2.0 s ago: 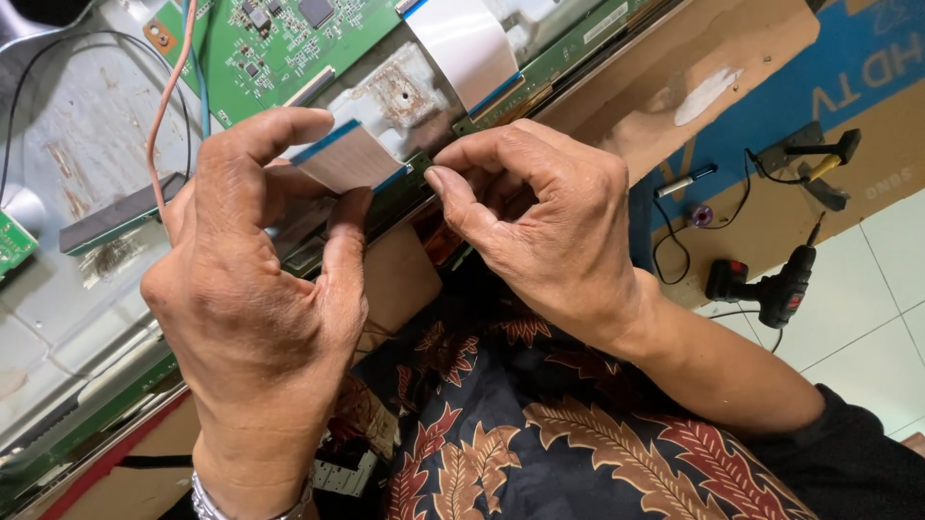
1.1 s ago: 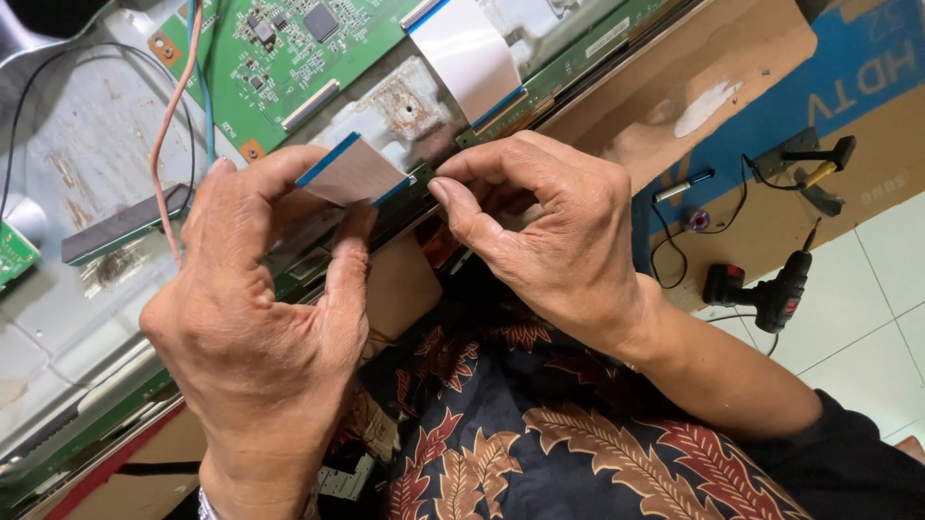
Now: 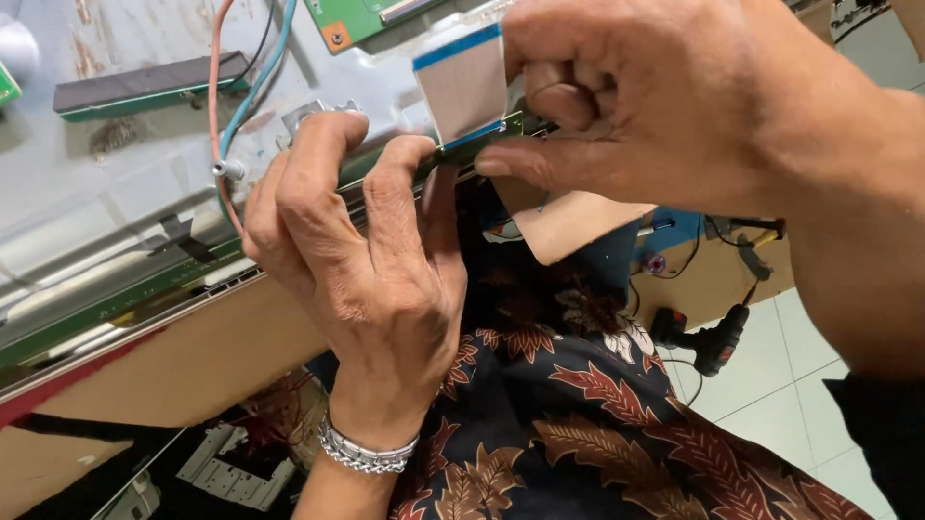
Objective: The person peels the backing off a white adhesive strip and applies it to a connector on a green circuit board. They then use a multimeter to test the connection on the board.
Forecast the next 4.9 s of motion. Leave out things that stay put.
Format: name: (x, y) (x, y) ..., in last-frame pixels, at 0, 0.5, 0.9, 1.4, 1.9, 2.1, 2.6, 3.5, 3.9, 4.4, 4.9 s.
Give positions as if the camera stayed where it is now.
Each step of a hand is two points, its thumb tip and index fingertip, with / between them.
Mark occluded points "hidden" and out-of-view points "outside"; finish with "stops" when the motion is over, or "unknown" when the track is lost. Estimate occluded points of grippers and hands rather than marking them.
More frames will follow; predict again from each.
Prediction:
white ribbon cable with blue ends: (464, 87) (470, 91) (473, 107) (464, 92) (454, 84) (460, 80) (483, 66) (489, 88) (478, 63) (452, 55) (464, 42)
left hand: (448, 154)/(421, 154) (433, 167)/(414, 151) (426, 137)/(409, 151) (419, 189)/(414, 150) (393, 141)/(416, 150) (372, 135)/(411, 145) (480, 125)/outside (480, 102)/(461, 11) (455, 112)/(464, 16) (402, 69)/(379, 34) (474, 125)/(456, 128)
right hand: (508, 164)/(550, 123) (476, 147)/(525, 139) (475, 137)/(435, 106) (484, 139)/(591, 119) (480, 133)/(583, 108) (477, 130)/(588, 109) (550, 155)/(555, 127) (531, 130)/(541, 117) (518, 146)/(512, 118) (505, 145)/(497, 115) (514, 156)/(528, 109)

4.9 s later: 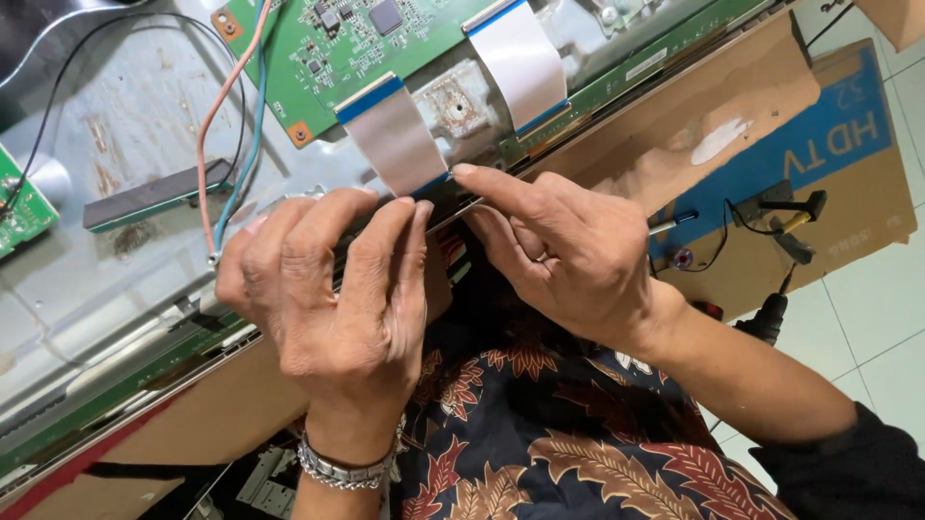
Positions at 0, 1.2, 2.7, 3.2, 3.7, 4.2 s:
white ribbon cable with blue ends: (395, 137) (396, 125) (394, 125) (389, 95) (390, 110) (385, 93)
left hand: (418, 200)/(403, 204) (366, 196)/(355, 175) (378, 212)/(358, 193) (388, 152)/(315, 86) (331, 110)/(296, 64) (356, 75)/(343, 58)
right hand: (473, 209)/(472, 173) (492, 229)/(495, 163) (480, 226)/(426, 198) (456, 158)/(471, 69) (443, 168)/(454, 133) (447, 168)/(457, 131)

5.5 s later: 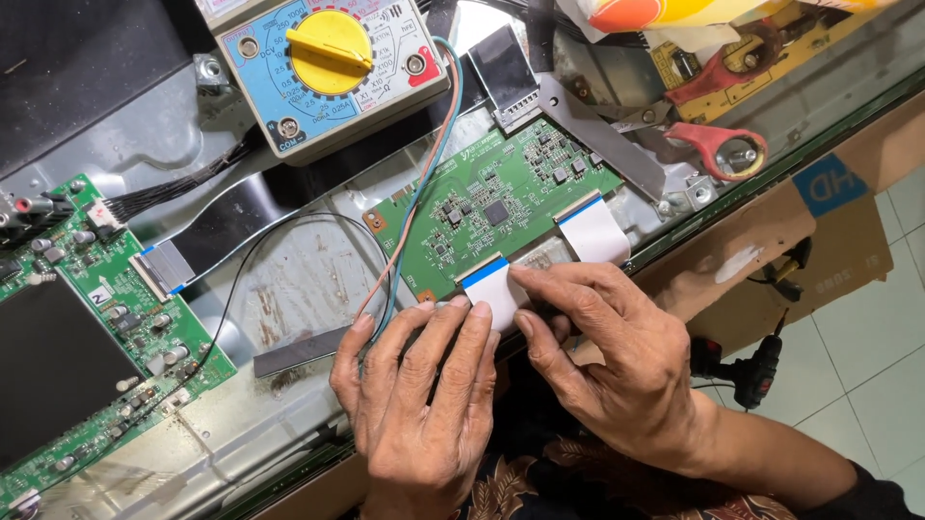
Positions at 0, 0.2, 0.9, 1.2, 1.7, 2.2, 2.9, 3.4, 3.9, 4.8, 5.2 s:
left hand: (486, 332)/(484, 312) (484, 334)/(483, 314) (483, 331)/(486, 305) (468, 317)/(486, 292) (470, 322)/(484, 293) (469, 333)/(483, 297) (470, 329)/(478, 296) (485, 356)/(483, 312) (476, 354)/(485, 315) (499, 366)/(487, 314) (505, 363)/(488, 309)
right hand: (526, 314)/(520, 272) (525, 317)/(525, 270) (500, 336)/(524, 286) (498, 333)/(527, 283) (493, 329)/(525, 281) (499, 327)/(533, 271) (500, 327)/(531, 279) (504, 323)/(527, 282) (506, 328)/(528, 287) (517, 359)/(519, 298) (519, 366)/(514, 296)

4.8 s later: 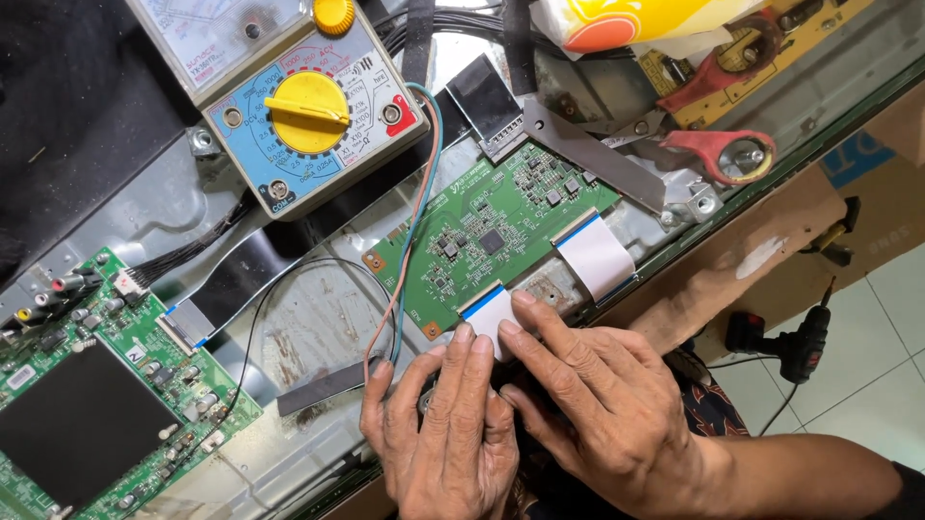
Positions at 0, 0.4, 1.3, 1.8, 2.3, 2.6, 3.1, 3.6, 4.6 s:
left hand: (495, 399)/(482, 344) (499, 397)/(482, 340) (494, 393)/(482, 343) (498, 392)/(483, 348) (459, 388)/(475, 333) (479, 391)/(494, 335) (462, 500)/(465, 456) (520, 431)/(508, 406) (452, 426)/(430, 381)
right hand: (514, 389)/(510, 329) (516, 396)/(506, 327) (528, 389)/(518, 331) (534, 378)/(516, 335) (558, 385)/(558, 329) (602, 383)/(605, 325) (688, 391)/(689, 348) (610, 476)/(597, 456) (626, 414)/(607, 399)

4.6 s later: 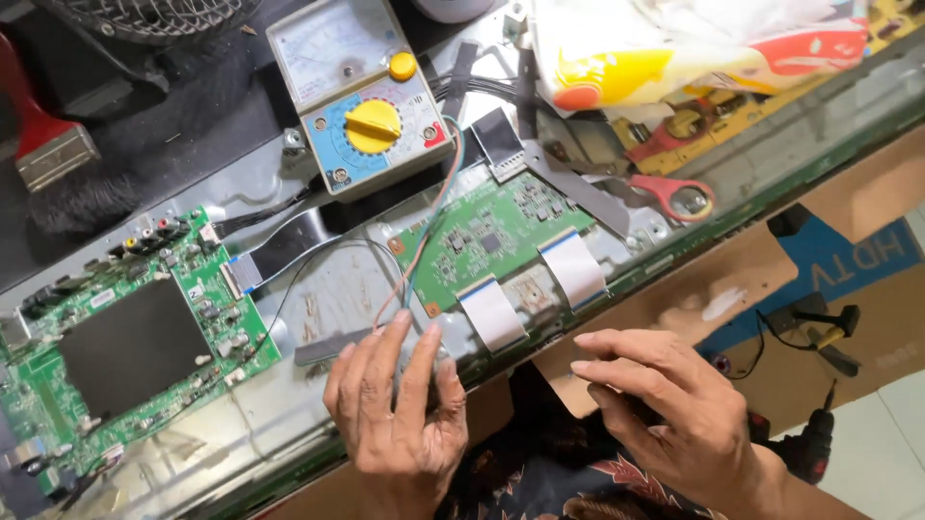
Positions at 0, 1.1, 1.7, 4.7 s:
right hand: (593, 382)/(578, 364) (520, 403)/(508, 394) (472, 503)/(465, 452) outside

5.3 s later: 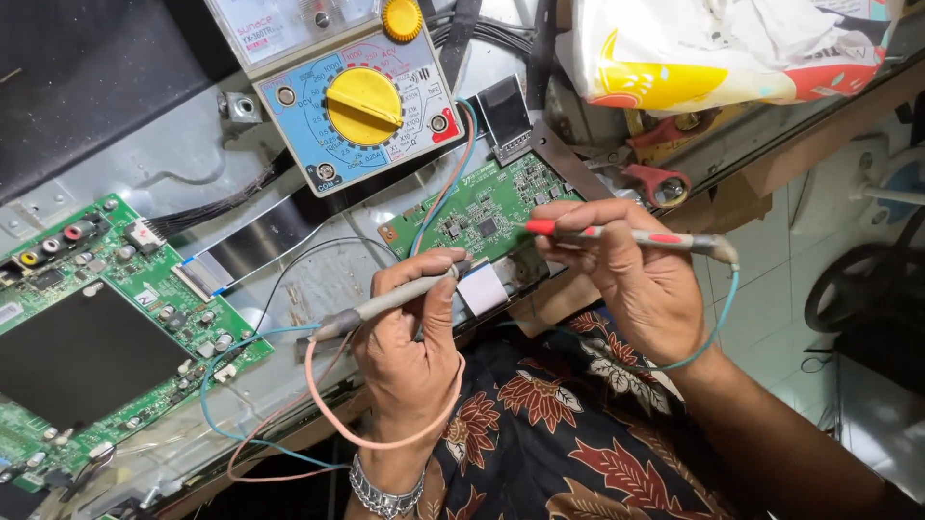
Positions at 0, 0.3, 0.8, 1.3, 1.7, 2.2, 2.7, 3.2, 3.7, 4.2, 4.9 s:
gray multimeter probe with pink lead: (387, 302) (401, 306) (416, 310) stops
red-tipped multimeter probe with blue lead: (624, 235) (608, 225) (602, 217) (601, 217) (591, 217) (583, 213) (582, 212) (580, 213) (580, 209) (578, 213) (608, 221)
left hand: (443, 281)/(443, 267) (453, 283)/(452, 264) (462, 286)/(460, 263) (463, 285)/(462, 265) (469, 284)/(464, 266) (467, 283)/(462, 266) (469, 282)/(465, 265) (470, 282)/(463, 263) (470, 279)/(464, 261) stops
right hand: (596, 233)/(567, 230) (550, 234)/(534, 221) (544, 227)/(532, 224) (539, 229)/(529, 227) (526, 233)/(522, 228) (523, 229)/(518, 229) (521, 227)/(518, 234) (518, 226)/(516, 235) (517, 229)/(514, 236) (516, 228)/(516, 234) (546, 236)/(537, 227)

